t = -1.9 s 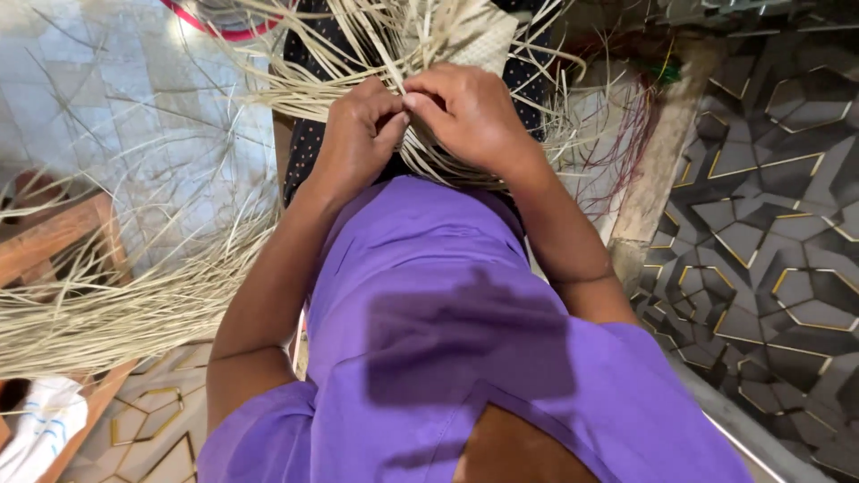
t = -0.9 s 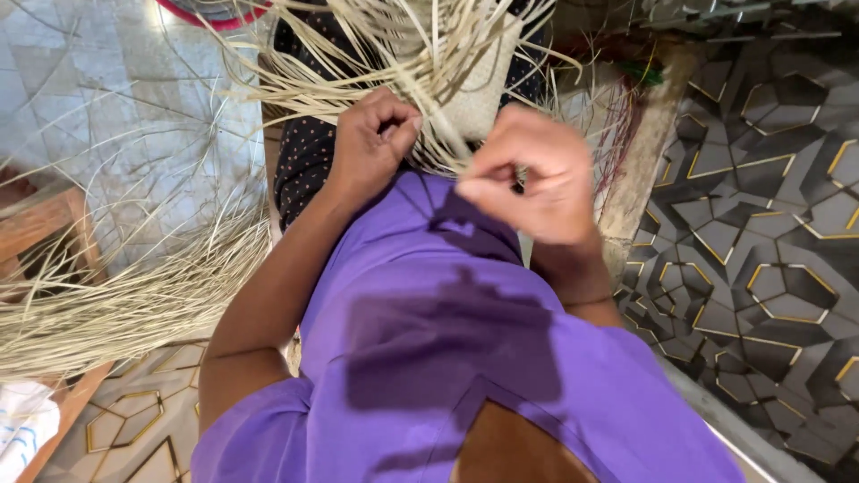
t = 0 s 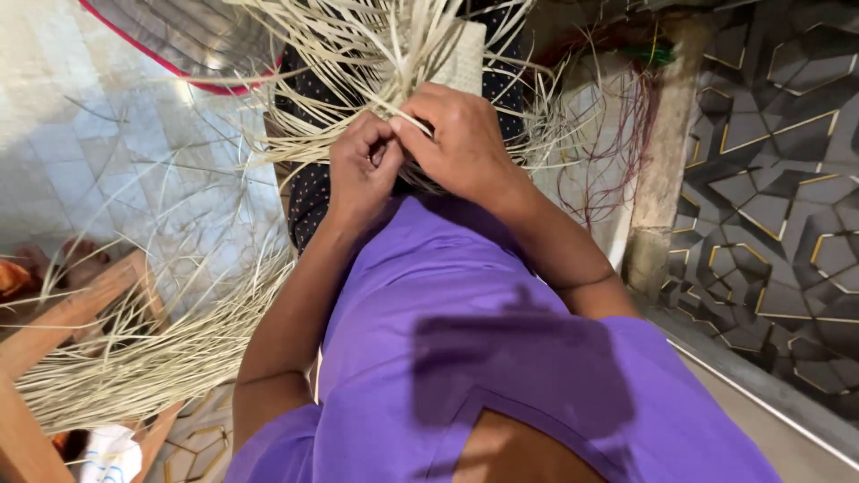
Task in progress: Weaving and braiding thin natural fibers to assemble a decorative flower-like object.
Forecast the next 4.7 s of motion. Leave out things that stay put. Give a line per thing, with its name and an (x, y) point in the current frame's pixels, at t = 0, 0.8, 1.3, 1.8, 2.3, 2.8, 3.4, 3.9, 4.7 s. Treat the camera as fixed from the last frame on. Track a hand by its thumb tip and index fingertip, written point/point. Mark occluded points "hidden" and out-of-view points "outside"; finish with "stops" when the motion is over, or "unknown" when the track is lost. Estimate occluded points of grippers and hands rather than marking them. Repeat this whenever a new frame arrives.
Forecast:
left hand: (392, 142)/(390, 156) (397, 125)/(399, 142) (404, 128)/(402, 137) (407, 126)/(402, 138) (410, 130)/(398, 143) (399, 124)/(406, 118) (404, 124)/(402, 134) (404, 126)/(402, 136) (403, 119)/(406, 120)
right hand: (395, 118)/(401, 129) (409, 152)/(424, 154) (448, 148)/(461, 159) (432, 158)/(452, 173) (390, 101)/(415, 115) (409, 117)/(412, 120) (428, 103)/(433, 100) (407, 111)/(407, 94) (518, 246)/(518, 231)

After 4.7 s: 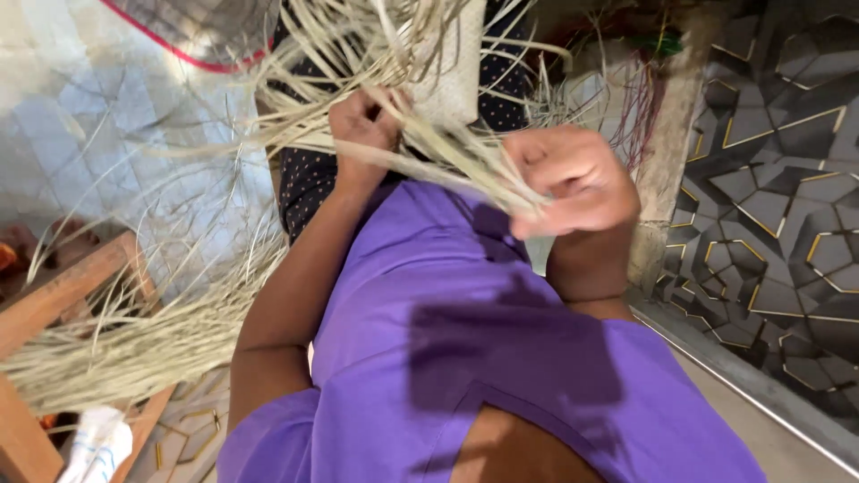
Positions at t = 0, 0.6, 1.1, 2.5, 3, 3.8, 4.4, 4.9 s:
partly woven straw piece with loose fibers: (419, 70) (418, 76) (416, 70) (422, 48) (424, 35) (441, 34) (434, 57) (420, 49)
left hand: (404, 104)/(406, 105) (340, 38)/(358, 41) (305, 48)/(304, 59) (416, 89)/(392, 83) (420, 87)/(404, 84) (420, 79)/(415, 88) (414, 92)/(406, 131) (329, 131)/(340, 148)
right hand: (517, 239)/(518, 224) (416, 157)/(415, 159) (413, 156)/(446, 163) (427, 83)/(424, 74) (428, 84)/(408, 66) (294, 178)/(324, 192) (300, 246)/(293, 261) (477, 67)/(485, 102)

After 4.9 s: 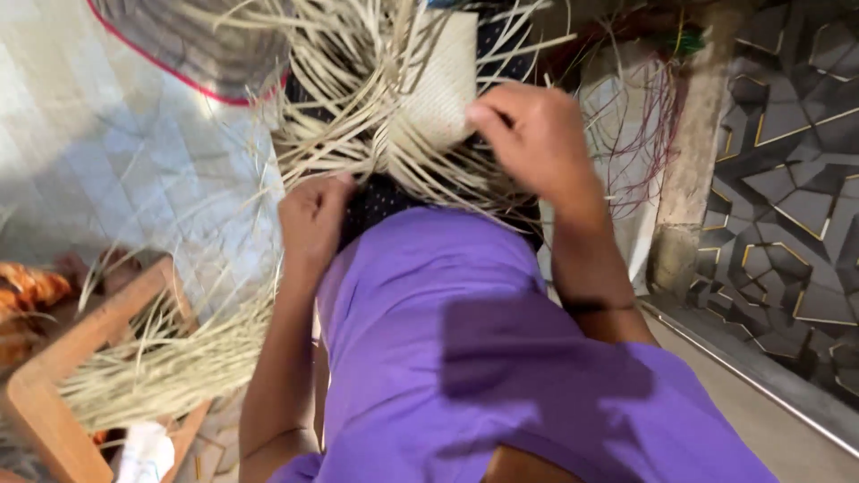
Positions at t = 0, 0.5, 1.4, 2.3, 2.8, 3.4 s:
partly woven straw piece with loose fibers: (413, 94) (418, 104) (403, 120) (397, 131) (397, 130) (380, 129)
left hand: (331, 176)/(344, 190) (391, 117)/(393, 138) (392, 156)/(396, 168) (389, 172)/(395, 176) (388, 170)/(394, 178) (387, 162)/(388, 172)
right hand: (470, 109)/(480, 141) (448, 178)/(473, 198) (399, 154)/(393, 154) (402, 190)/(405, 194) (412, 190)/(411, 184) (350, 167)/(359, 173)

